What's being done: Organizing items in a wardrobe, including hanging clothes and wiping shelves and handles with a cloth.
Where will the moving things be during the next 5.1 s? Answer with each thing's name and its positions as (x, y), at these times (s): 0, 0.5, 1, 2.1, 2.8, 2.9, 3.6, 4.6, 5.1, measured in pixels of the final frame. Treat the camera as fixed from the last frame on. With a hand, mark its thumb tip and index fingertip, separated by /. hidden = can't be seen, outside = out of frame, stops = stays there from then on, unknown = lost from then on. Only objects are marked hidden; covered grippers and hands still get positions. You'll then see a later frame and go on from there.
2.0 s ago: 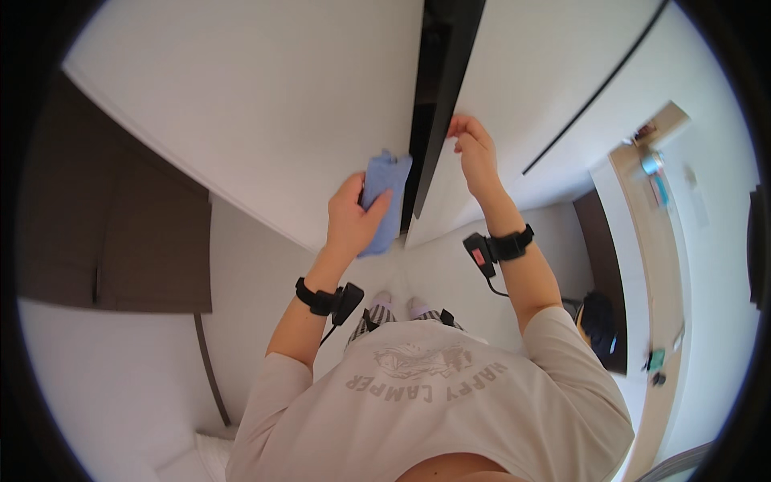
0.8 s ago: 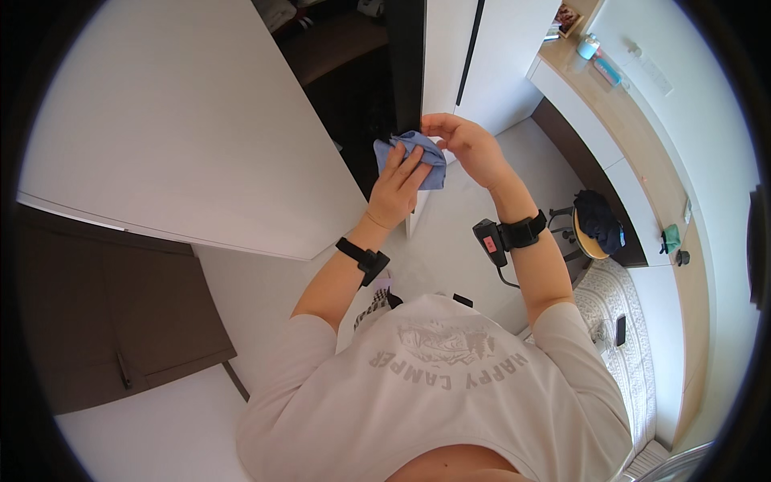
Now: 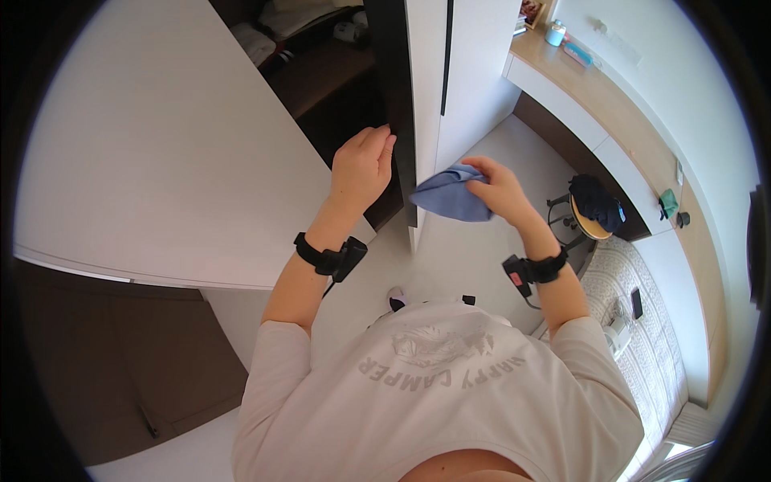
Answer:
blue cleaning cloth: (454, 194) (512, 67) (503, 96) (435, 231) (620, 60) (650, 19) (592, 49) (508, 143) (457, 232)
white wardrobe door with long black handle: (404, 90) (456, 140) (462, 133) (483, 97) (507, 22) (506, 18) outside (477, 72) (430, 44)
left hand: (393, 134)/(387, 129) (455, 147)/(461, 141) (444, 147)/(467, 133) (476, 143)/(507, 110) (484, 119)/(506, 141) (487, 122)/(507, 139) (488, 125)/(499, 142) (452, 115)/(476, 131) (471, 140)/(466, 117)
right hand: (474, 183)/(464, 164) (483, 31)/outside (480, 124)/(495, 89) (460, 221)/(457, 221) (592, 100)/(628, 62) (622, 66)/(658, 30) (575, 84)/(566, 37) (498, 158)/(495, 133) (450, 240)/(444, 226)

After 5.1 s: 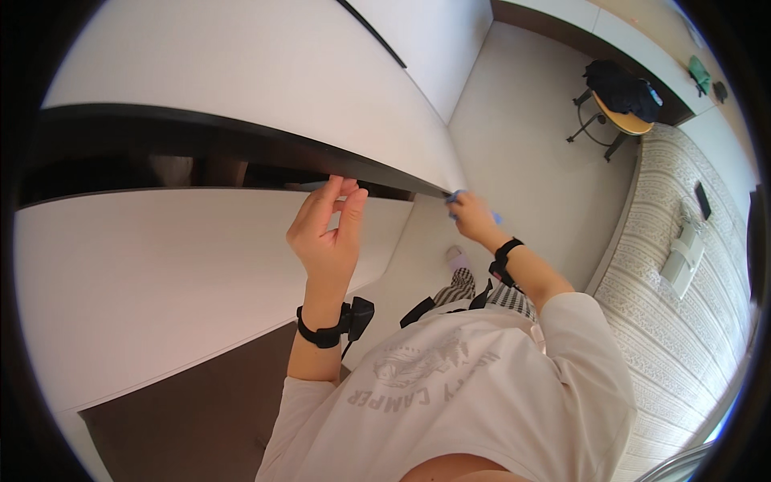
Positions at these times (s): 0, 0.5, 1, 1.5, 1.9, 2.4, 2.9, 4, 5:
blue cleaning cloth: (458, 202) (293, 140) (291, 194) (418, 212) (455, 240) (429, 226) (364, 112) (400, 135) (414, 98)
white wardrobe door with long black handle: (277, 108) (199, 162) (212, 168) (262, 190) (280, 179) (290, 5) stops
left hand: (363, 189)/(346, 167) (322, 206)/(319, 209) (310, 217)/(312, 220) (290, 233)/(291, 233) (278, 224)/(281, 222) (297, 214)/(298, 206) (408, 285)/(410, 279) (412, 286)/(415, 280) (411, 279)/(413, 272)
right hand: (454, 212)/(443, 202) (309, 111)/(273, 96) (280, 216)/(253, 189) (414, 212)/(407, 212) (445, 234)/(441, 228) (416, 211)/(413, 196) (365, 131)/(368, 101) (399, 137)/(393, 112) (417, 103)/(410, 80)

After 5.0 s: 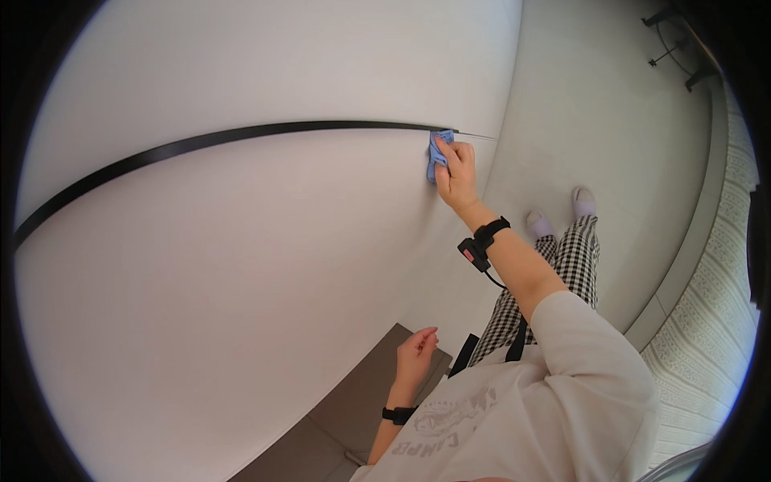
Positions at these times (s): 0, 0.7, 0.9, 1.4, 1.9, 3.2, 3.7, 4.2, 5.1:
blue cleaning cloth: (438, 154) (395, 181) (286, 134) (443, 159) (504, 209) (347, 79) outside (245, 44) hidden
left hand: (433, 332)/(435, 325) (431, 333)/(433, 326) (427, 323)/(429, 317) (432, 328)/(434, 321) (431, 327)/(433, 322) (449, 269)/(448, 263) (457, 257)/(455, 253) (432, 228)/(432, 225) (441, 244)/(440, 240)
right hand: (441, 159)/(436, 137) (399, 167)/(401, 159) (290, 176)/(286, 127) (442, 167)/(439, 146) (502, 201)/(500, 195) (340, 72)/(314, 49) outside (260, 75)/(240, 71) (185, 101)/(200, 92)

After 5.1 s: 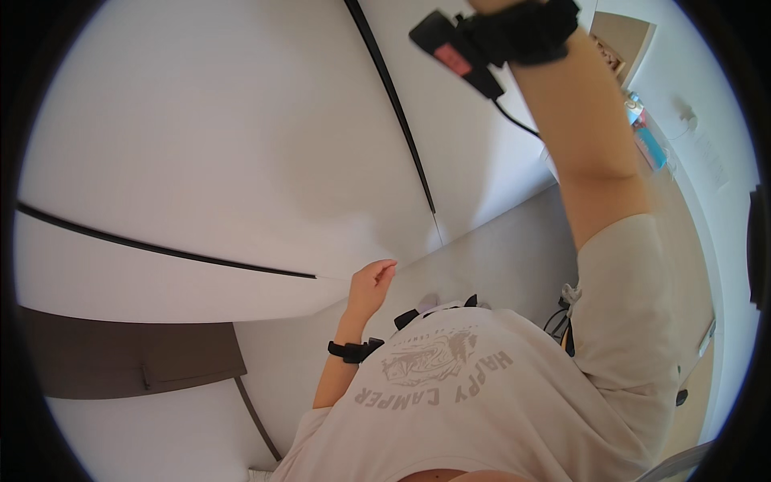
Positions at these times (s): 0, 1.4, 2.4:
blue cleaning cloth: hidden (449, 220) (454, 147)
left hand: (391, 267)/(393, 261) (355, 307)/(356, 305) (434, 148)/(427, 123)

